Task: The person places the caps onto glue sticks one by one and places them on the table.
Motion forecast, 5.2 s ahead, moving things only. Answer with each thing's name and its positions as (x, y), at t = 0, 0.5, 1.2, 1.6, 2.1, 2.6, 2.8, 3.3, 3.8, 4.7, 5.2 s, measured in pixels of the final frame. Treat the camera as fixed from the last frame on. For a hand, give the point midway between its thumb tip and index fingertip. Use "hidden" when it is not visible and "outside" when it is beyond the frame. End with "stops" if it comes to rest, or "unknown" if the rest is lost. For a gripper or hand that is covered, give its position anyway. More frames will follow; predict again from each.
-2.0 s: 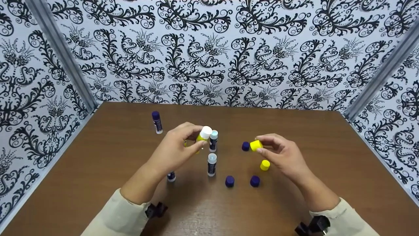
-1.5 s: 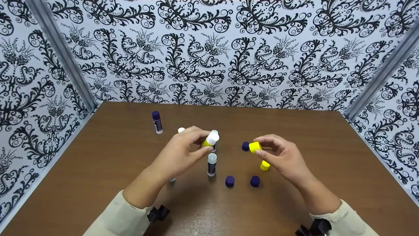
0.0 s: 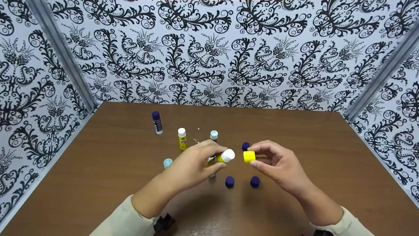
yellow glue stick: (221, 158) (225, 164) (226, 169) stops
yellow cap: (249, 157) (245, 161) (243, 165) (242, 167) stops
left hand: (229, 161) (233, 167) (235, 172) stops
right hand: (251, 159) (247, 164) (244, 168) (244, 169) stops

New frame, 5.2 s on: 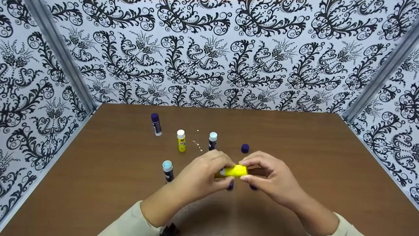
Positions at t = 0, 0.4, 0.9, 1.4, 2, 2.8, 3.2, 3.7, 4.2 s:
yellow glue stick: (226, 172) (226, 171) (226, 168) (225, 157) (210, 140) (183, 119) (170, 116) (160, 116) (155, 116)
yellow cap: (240, 170) (241, 169) (242, 166) (242, 153) (228, 131) (191, 108) (175, 102) (163, 100) (154, 101)
left hand: (235, 175) (235, 174) (236, 170) (235, 160) (221, 140) (191, 115) (176, 110) (163, 107) (155, 108)
right hand: (241, 173) (242, 172) (244, 169) (245, 167) (249, 162) (252, 158) (251, 157) (252, 160) (252, 162)

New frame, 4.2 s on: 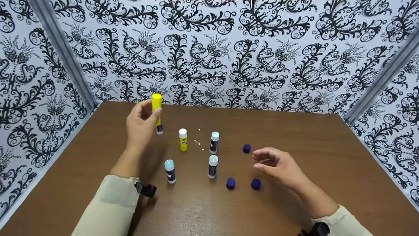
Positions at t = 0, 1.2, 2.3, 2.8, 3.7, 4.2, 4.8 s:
yellow glue stick: (157, 115) (146, 120) (150, 125) stops
yellow cap: (156, 100) (144, 107) (148, 114) stops
left hand: (158, 106) (146, 114) (149, 120) (150, 122) (148, 120) (145, 119) (144, 115)
right hand: (255, 163) (254, 174) (252, 179) (253, 182) (254, 186) stops

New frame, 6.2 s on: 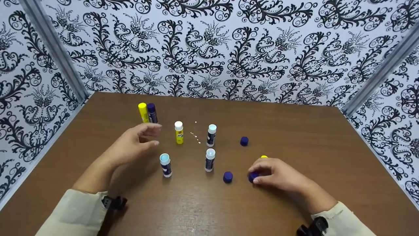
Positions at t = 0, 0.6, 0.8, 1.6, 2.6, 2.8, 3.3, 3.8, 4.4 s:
dark blue glue stick: (166, 166) (166, 166) (166, 166) (166, 166) (168, 162) (172, 161) (181, 150) (192, 142) (203, 141)
dark blue cap: (253, 177) (253, 177) (253, 177) (253, 177) (253, 177) (254, 174) (253, 167) (250, 156) (248, 144)
left hand: (160, 137) (165, 160) (168, 162) (170, 169) (172, 165) (175, 163) (186, 152) (197, 143) (211, 142)
right hand: (251, 179) (251, 179) (251, 179) (252, 179) (252, 178) (252, 176) (253, 167) (250, 157) (250, 146)

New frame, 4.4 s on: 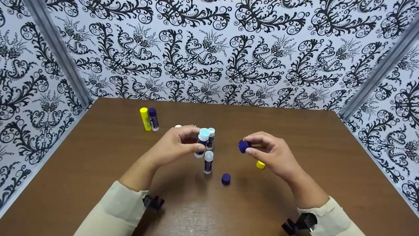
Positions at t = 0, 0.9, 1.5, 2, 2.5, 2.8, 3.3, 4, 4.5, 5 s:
dark blue glue stick: (202, 144) (211, 150) (216, 153) (219, 158) (219, 159) stops
dark blue cap: (244, 146) (244, 148) (242, 150) (240, 152) (239, 153) (237, 155) (236, 156) (234, 159) stops
left hand: (208, 144) (217, 151) (223, 155) (227, 160) (228, 162) stops
right hand: (246, 148) (248, 150) (245, 152) (243, 154) (242, 156) (241, 157) (239, 159) (237, 161) stops

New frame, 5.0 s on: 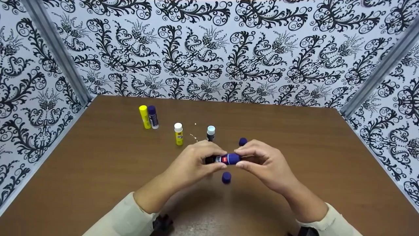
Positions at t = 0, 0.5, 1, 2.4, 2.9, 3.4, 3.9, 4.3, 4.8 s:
dark blue glue stick: (218, 160) (219, 156) (215, 138) (156, 104) (143, 105) (134, 105) (133, 110) (134, 114) (137, 117)
dark blue cap: (234, 159) (236, 156) (232, 132) (157, 93) (143, 92) (134, 94) (130, 99) (130, 104) (133, 107)
left hand: (228, 162) (230, 159) (225, 139) (159, 100) (145, 99) (136, 100) (133, 105) (133, 110) (135, 113)
right hand: (237, 161) (239, 158) (247, 148) (251, 143) (253, 141) (256, 140) (258, 140) (258, 140) (257, 146)

